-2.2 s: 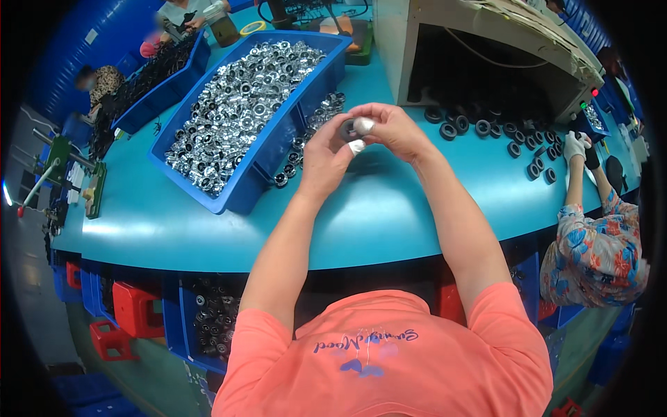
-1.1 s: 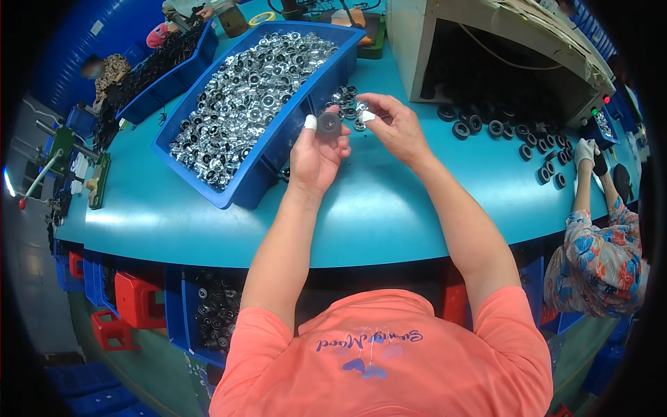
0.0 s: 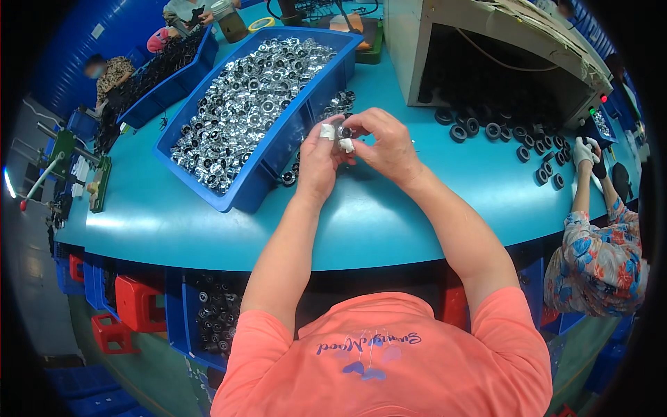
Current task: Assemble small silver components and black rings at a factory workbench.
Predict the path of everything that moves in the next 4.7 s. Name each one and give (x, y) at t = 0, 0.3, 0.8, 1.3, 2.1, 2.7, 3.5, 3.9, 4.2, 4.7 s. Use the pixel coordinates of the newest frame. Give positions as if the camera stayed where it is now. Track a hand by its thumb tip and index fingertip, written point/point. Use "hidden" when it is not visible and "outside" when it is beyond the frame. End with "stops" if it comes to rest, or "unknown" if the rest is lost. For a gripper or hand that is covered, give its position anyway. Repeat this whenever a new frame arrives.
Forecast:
left hand: (328, 125)/(345, 119) (337, 127)/(343, 120) (330, 130)/(333, 120) (335, 128)/(337, 116) (349, 147)/(345, 116) (349, 148)/(349, 119) (356, 144)/(346, 116) (352, 141)/(345, 119) (347, 140)/(343, 122) (359, 149)/(350, 122)
right hand: (355, 139)/(349, 125) (354, 135)/(347, 119) (342, 141)/(336, 128) (342, 141)/(337, 128) (348, 134)/(346, 127) (347, 135)/(349, 129) (360, 127)/(350, 117) (357, 129)/(349, 121) (352, 126)/(346, 121) (355, 120)/(350, 123)

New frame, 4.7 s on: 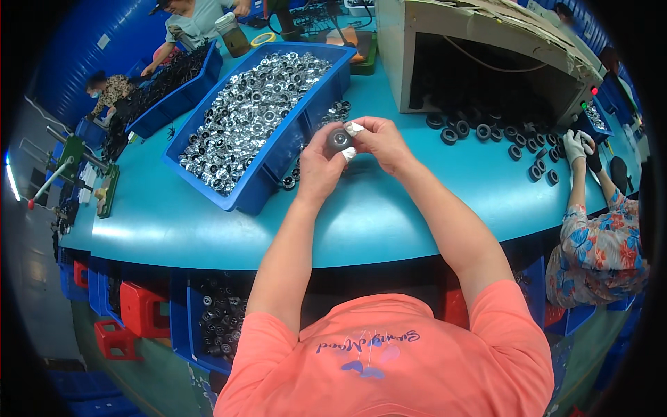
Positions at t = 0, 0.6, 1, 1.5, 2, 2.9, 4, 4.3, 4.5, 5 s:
black rubber ring: (340, 140) (251, 260) (320, 221) (247, 280) hidden hidden hidden hidden hidden hidden
silver wheel hub: (340, 139) (251, 260) (321, 221) (249, 281) hidden hidden hidden hidden hidden hidden
black rubber ring: (435, 121) (435, 121) (435, 121) (414, 120) (390, 119) (325, 152) stops
silver wheel hub: hidden (353, 139) (353, 139) (353, 139) (353, 139) (353, 144) (337, 147) (335, 147) (335, 151) (331, 151)
left hand: (351, 153)/(342, 129) (267, 271)/(248, 243) (330, 237)/(323, 203) (259, 295)/(248, 265) (302, 208)/(309, 187) (310, 147)/(324, 138) (304, 147)/(322, 140) (311, 148)/(325, 141) stops
right hand: (347, 127)/(343, 130) (373, 132)/(370, 129) (328, 227)/(324, 219) (407, 152)/(410, 139) (394, 133)/(395, 106) (350, 151)/(346, 140) (336, 159)/(336, 142) stops

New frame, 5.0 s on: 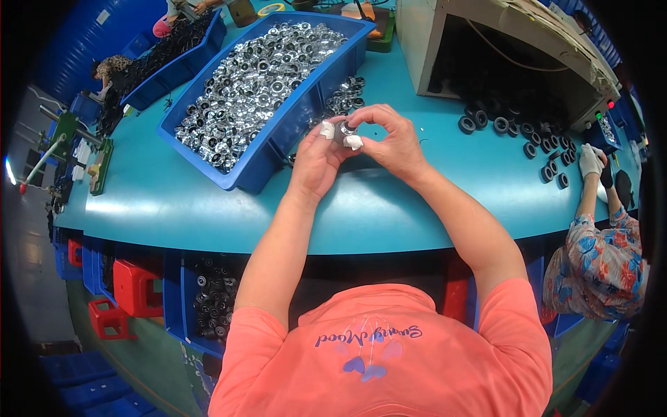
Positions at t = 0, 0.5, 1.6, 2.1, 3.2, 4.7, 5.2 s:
black rubber ring: (341, 132) (341, 131) (333, 128) (335, 129) (346, 127) (347, 137) (295, 178)
silver wheel hub: (347, 129) (346, 131) hidden hidden (347, 127) (347, 137) (297, 180)
left hand: (327, 124)/(344, 118) (330, 124)/(345, 117) (336, 127)/(338, 115) (335, 127)/(338, 118) (354, 142)/(347, 112) (353, 147)/(346, 125) (304, 192)/(292, 161)
right hand: (356, 138)/(354, 124) (356, 141)/(354, 133) (343, 141)/(338, 123) (345, 143)/(340, 124) (354, 131)/(345, 122) (358, 133)/(347, 118) (406, 112)/(402, 105)

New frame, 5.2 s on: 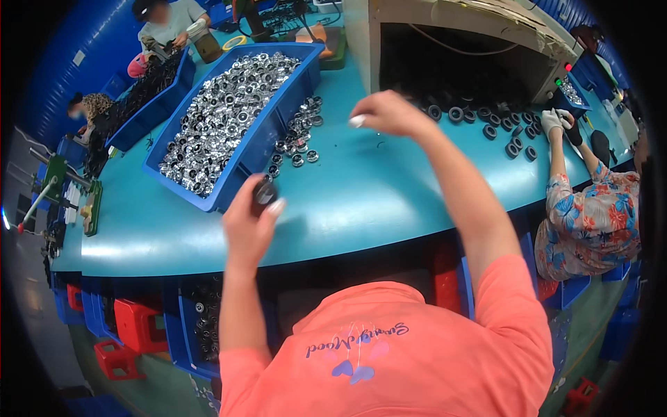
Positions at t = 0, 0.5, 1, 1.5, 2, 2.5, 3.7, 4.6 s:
silver wheel hub: (312, 156) (312, 156) (316, 152) (320, 148) (324, 143) (324, 131) (306, 143) hidden
left hand: (275, 204)/(261, 179) (218, 306)/(204, 280) (286, 134)/(314, 128) (281, 138)/(310, 132) (280, 139)/(309, 133) (279, 140)/(305, 131) (290, 144)/(307, 131) (304, 145)/(306, 136)
right hand: (358, 120)/(355, 115) (388, 102)/(387, 93) (324, 142)/(322, 125) (316, 163)/(312, 150) (325, 153)/(319, 139) (324, 141)/(323, 124) (313, 151)/(311, 139) (315, 152)/(303, 141)

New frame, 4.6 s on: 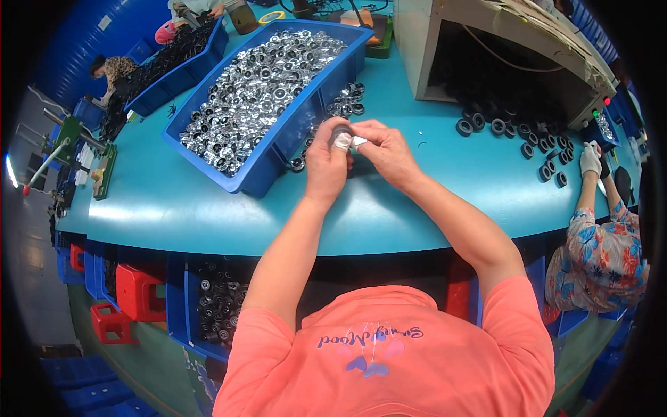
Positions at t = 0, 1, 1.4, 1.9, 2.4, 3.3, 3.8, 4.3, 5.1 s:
left hand: (345, 134)/(348, 124) (340, 128)/(343, 120) (341, 133)/(343, 112) (356, 148)/(354, 120) (360, 146)/(355, 118) (364, 152)/(360, 121) (349, 140)/(355, 124) (342, 136)/(355, 127) (335, 132)/(343, 141)
right hand: (356, 142)/(344, 129) (351, 144)/(343, 127) (357, 134)/(346, 120) (356, 134)/(351, 127) (360, 125)/(349, 123) (359, 128)/(346, 133) (351, 130)/(346, 136) (354, 133)/(343, 143) (352, 130)/(351, 149)

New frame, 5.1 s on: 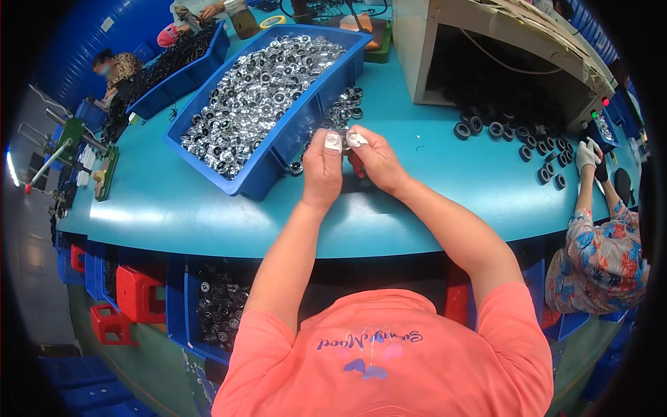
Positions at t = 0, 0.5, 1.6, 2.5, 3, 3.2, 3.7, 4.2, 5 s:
black rubber ring: (343, 141) (338, 144) (344, 145) (339, 136) (341, 132) (340, 134) (343, 138) (209, 296) hidden
silver wheel hub: hidden (337, 146) (342, 145) (340, 136) (343, 132) (340, 134) (344, 138) (210, 296) hidden
left hand: (333, 136)/(341, 146) (325, 129)/(340, 147) (334, 135)/(341, 147) (314, 130)/(335, 131) (334, 134)/(339, 116) (349, 142)/(335, 119) (344, 148)/(336, 126) (216, 295)/(206, 276) (349, 123)/(370, 119)
right hand: (350, 134)/(349, 153) (345, 143)/(350, 154) (350, 141)/(350, 154) (348, 151)/(338, 129) (353, 147)/(343, 118) (355, 147)/(343, 125) (358, 138)/(346, 132) (445, 105)/(443, 96) (377, 145)/(370, 130)

